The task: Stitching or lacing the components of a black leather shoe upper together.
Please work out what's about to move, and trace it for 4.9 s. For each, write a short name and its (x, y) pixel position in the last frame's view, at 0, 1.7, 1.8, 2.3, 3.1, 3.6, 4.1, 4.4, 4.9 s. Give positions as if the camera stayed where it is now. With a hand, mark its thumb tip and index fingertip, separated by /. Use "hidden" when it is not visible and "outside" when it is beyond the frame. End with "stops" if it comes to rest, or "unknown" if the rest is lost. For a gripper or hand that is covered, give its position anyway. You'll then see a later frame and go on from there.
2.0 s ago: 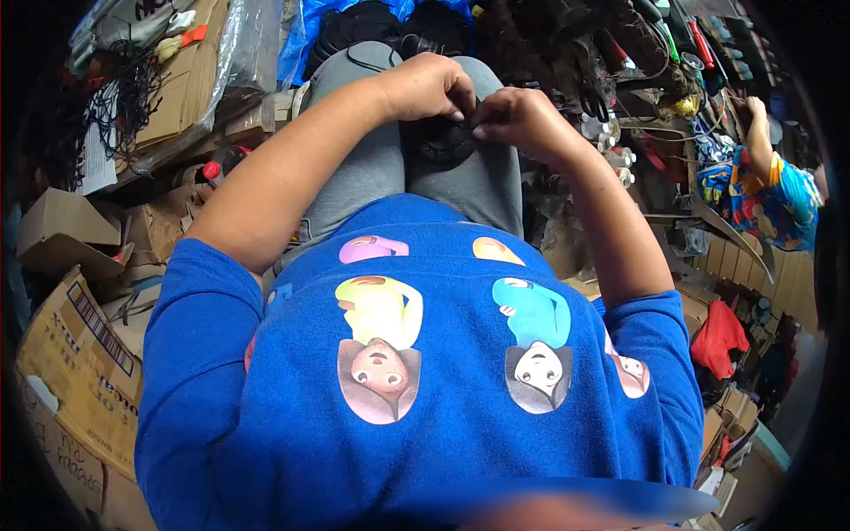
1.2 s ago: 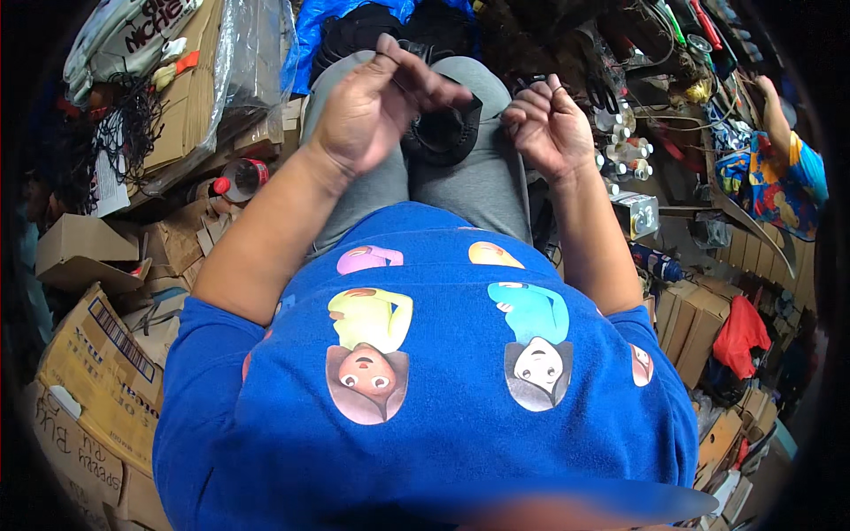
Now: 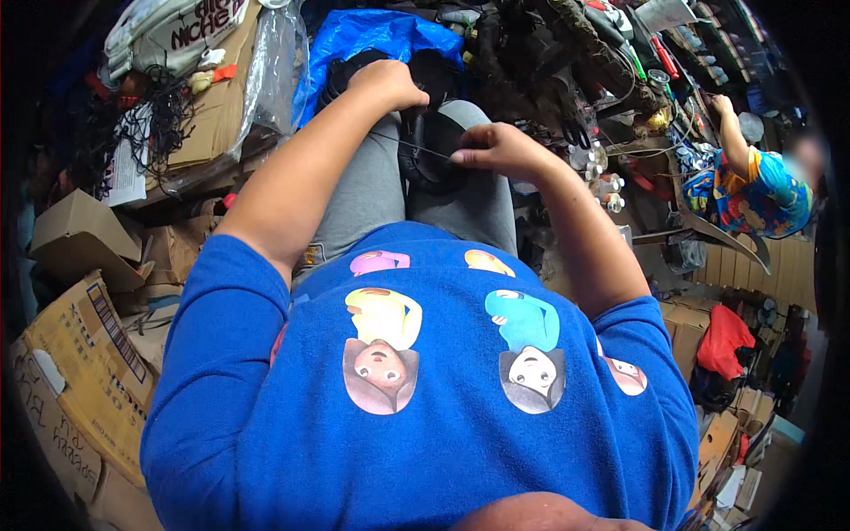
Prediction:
black leather shoe upper: (432, 139) (455, 135) (457, 135) (450, 155) (438, 155) (438, 155) (440, 157) (452, 149) (451, 146)
black thread with needles: (414, 146) (477, 172) (485, 175) (489, 166) (477, 166) (474, 163) (472, 162) (463, 164) (448, 158)
left hand: (421, 102)/(399, 87) (453, 196)/(454, 177) (456, 198)/(457, 179) (467, 150)/(475, 142) (461, 151)/(475, 152) (460, 152)/(475, 152) (458, 160)/(471, 154) (447, 137)/(473, 125) (415, 162)/(426, 158)
right hand: (454, 159)/(460, 152) (484, 177)/(508, 185) (492, 187)/(516, 191) (511, 179)/(501, 165) (501, 178)/(488, 165) (497, 174)/(483, 163) (491, 174)/(479, 164) (486, 174)/(479, 161) (494, 191)/(476, 168)

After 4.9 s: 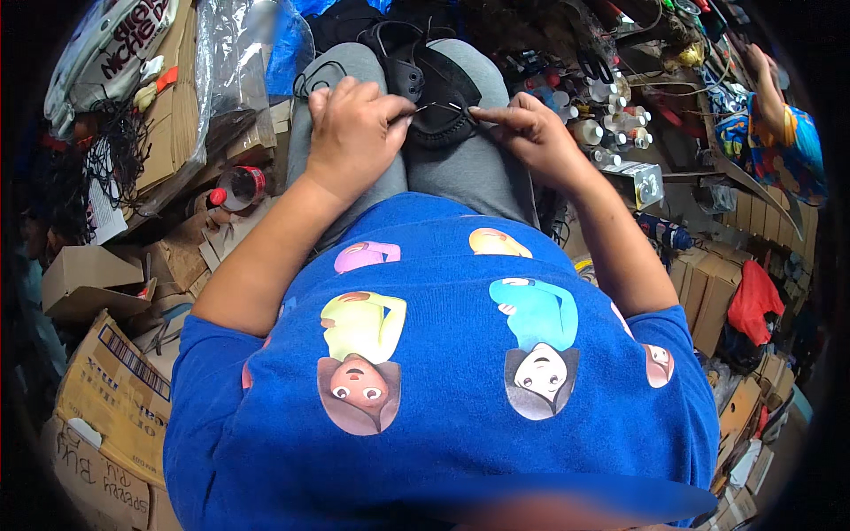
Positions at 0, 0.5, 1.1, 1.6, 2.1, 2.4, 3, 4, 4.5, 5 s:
black leather shoe upper: (436, 96) (438, 94) (440, 100) (442, 95) (443, 91) (443, 89) (437, 98) (445, 87) (447, 82) (427, 84)
black thread with needles: (438, 106) (455, 111) (463, 111) (457, 108) (461, 107) (464, 111) (453, 105) (480, 114) (482, 108) (421, 98)
left hand: (398, 118)/(409, 111) (410, 115)/(434, 108) (432, 102)/(443, 95) (417, 109)/(435, 101) (414, 110)/(435, 105) (437, 113)/(442, 104) (433, 55)/(433, 45) (435, 104)/(443, 96) (435, 103)/(438, 94) (266, 109)/(275, 100)
right hand: (501, 139)/(475, 114) (498, 118)/(476, 109) (493, 120)/(471, 109) (495, 126)/(474, 106) (495, 123)/(479, 107) (487, 121)/(474, 103) (477, 109)/(483, 108) (513, 130)/(516, 128) (510, 88)/(510, 80) (564, 112)/(563, 110)

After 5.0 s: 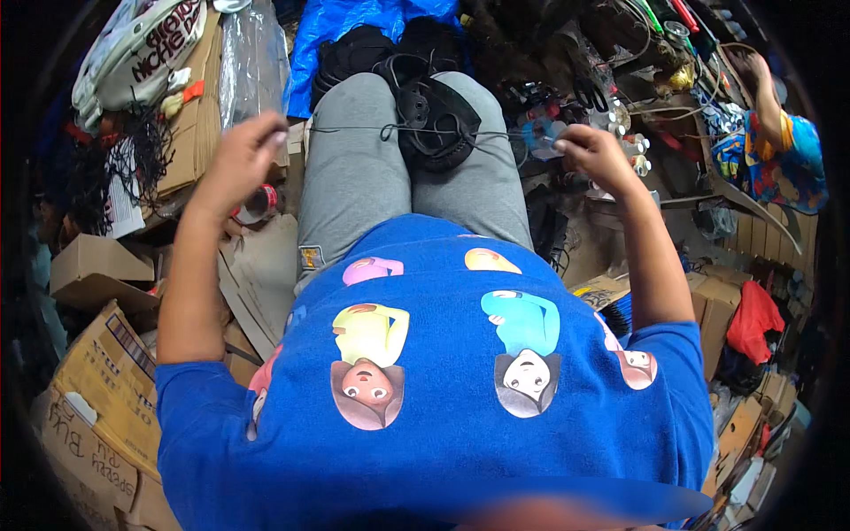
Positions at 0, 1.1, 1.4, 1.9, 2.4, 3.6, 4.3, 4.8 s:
black leather shoe upper: (433, 117) (433, 117) (433, 121) (435, 136) (429, 141) (425, 146) (421, 127) (421, 127)
black thread with needles: (425, 130) (415, 129) (446, 135) (480, 119) (467, 133) (453, 140) (456, 129) (437, 134)
left hand: (285, 132)/(294, 124) (87, 133)/(76, 117) (409, 144)/(414, 130) (432, 110)/(446, 90) (453, 132)/(459, 126) (441, 134)/(450, 121) (374, 55)/(423, 69) (365, 48)/(354, 78)
right hand: (558, 143)/(558, 141) (635, 211)/(634, 196) (485, 143)/(479, 139) (512, 124)/(500, 110) (485, 146)/(475, 134) (468, 145)/(466, 139) (487, 119)/(487, 76) (553, 103)/(550, 147)

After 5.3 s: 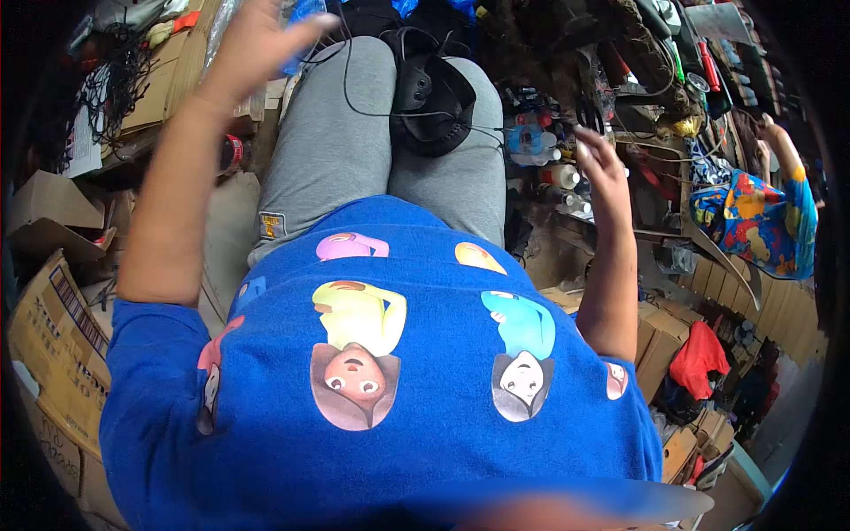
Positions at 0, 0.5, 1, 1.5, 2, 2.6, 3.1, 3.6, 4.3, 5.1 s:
black leather shoe upper: (433, 101) (444, 98) (434, 112) (430, 116) (426, 116) (422, 116) (421, 119) (437, 113) stops
black thread with needles: (414, 114) (478, 144) (489, 134) (484, 132) (476, 128) (468, 125) (462, 124) (457, 125) (431, 127) (450, 131)
left hand: (327, 4)/(322, 15) (440, 166)/(445, 142) (454, 89)/(461, 79) (462, 108)/(468, 104) unknown
right hand: (578, 144)/(577, 130) (490, 149)/(511, 152) (549, 155)/(543, 143) (509, 138)/(497, 123) (506, 133)/(495, 121) (491, 135)/(481, 121) (492, 129)/(478, 121) (478, 142)/(469, 121) (484, 168)/(469, 138) (494, 141)/(471, 130)

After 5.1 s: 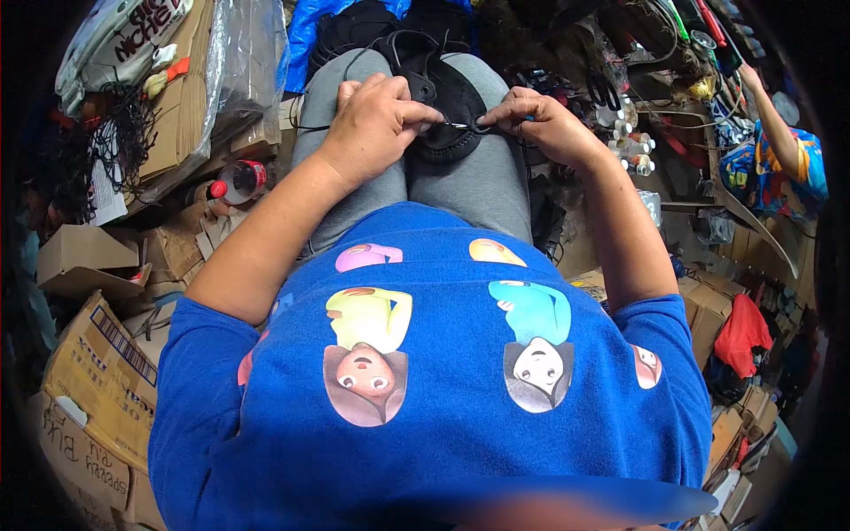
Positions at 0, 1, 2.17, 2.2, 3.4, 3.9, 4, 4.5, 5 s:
black leather shoe upper: (444, 106) (447, 102) (461, 103) (461, 102) (437, 102) (437, 102) (437, 102) (437, 102) (428, 124)
black thread with needles: (460, 127) (466, 125) (497, 129) (494, 128) (435, 113) (444, 117) (433, 112) (424, 104) (466, 112)
left hand: (416, 127)/(438, 119) (443, 131)/(444, 119) (451, 119)/(461, 120) (452, 119)/(462, 120) (282, 123)/(289, 106) (362, 142)/(361, 130) (212, 111)/(218, 96) (222, 76)/(232, 41) (447, 115)/(453, 105)
right hand: (505, 130)/(481, 123) (491, 139)/(475, 120) (524, 150)/(523, 142) (519, 149)/(518, 138) (587, 129)/(587, 133) (528, 146)/(521, 133) (573, 155)/(569, 142) (611, 215)/(603, 203) (487, 112)/(478, 101)

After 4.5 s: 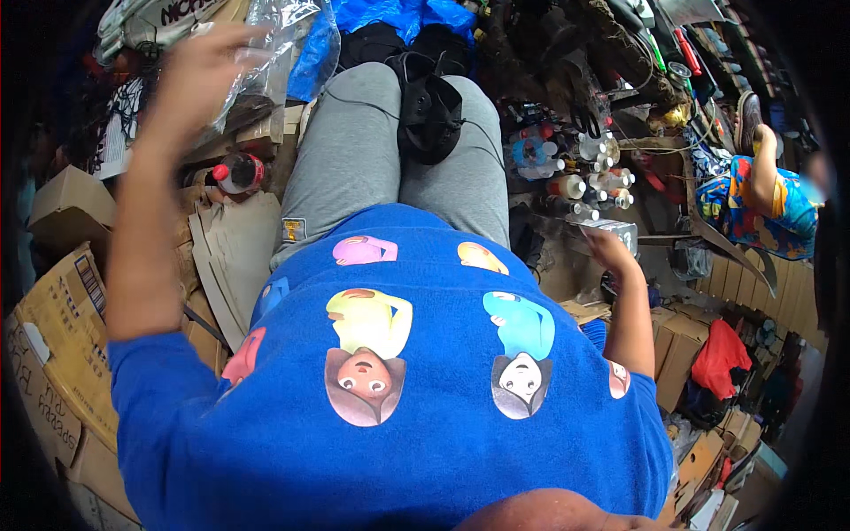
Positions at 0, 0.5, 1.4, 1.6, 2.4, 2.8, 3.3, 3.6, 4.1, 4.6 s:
black leather shoe upper: (429, 112) (421, 137) (423, 147) (422, 149) (418, 123) (418, 123) (418, 123) (418, 123) (418, 116) (431, 111)
black thread with needles: (418, 121) (457, 130) (454, 148) (452, 149) (433, 138) (437, 132) (409, 128) (397, 125) (391, 130) (405, 136)
left hand: (243, 63)/(258, 33) (439, 130)/(445, 123) (429, 144)/(453, 142) (429, 138)/(451, 135) (379, 143)/(389, 125) (375, 46)/(382, 81) (305, 56)/(302, 84) (236, 99)/(253, 89) (410, 73)/(377, 59) (381, 67)/(371, 61)
right hand: (587, 242)/(580, 232) (475, 132)/(469, 121) (478, 155)/(463, 148) (474, 152)/(464, 148) (474, 161)/(476, 148) (539, 100)/(531, 128) (553, 121)/(546, 155) (564, 139)/(568, 109) (443, 139)/(458, 145) (454, 149)/(461, 168)

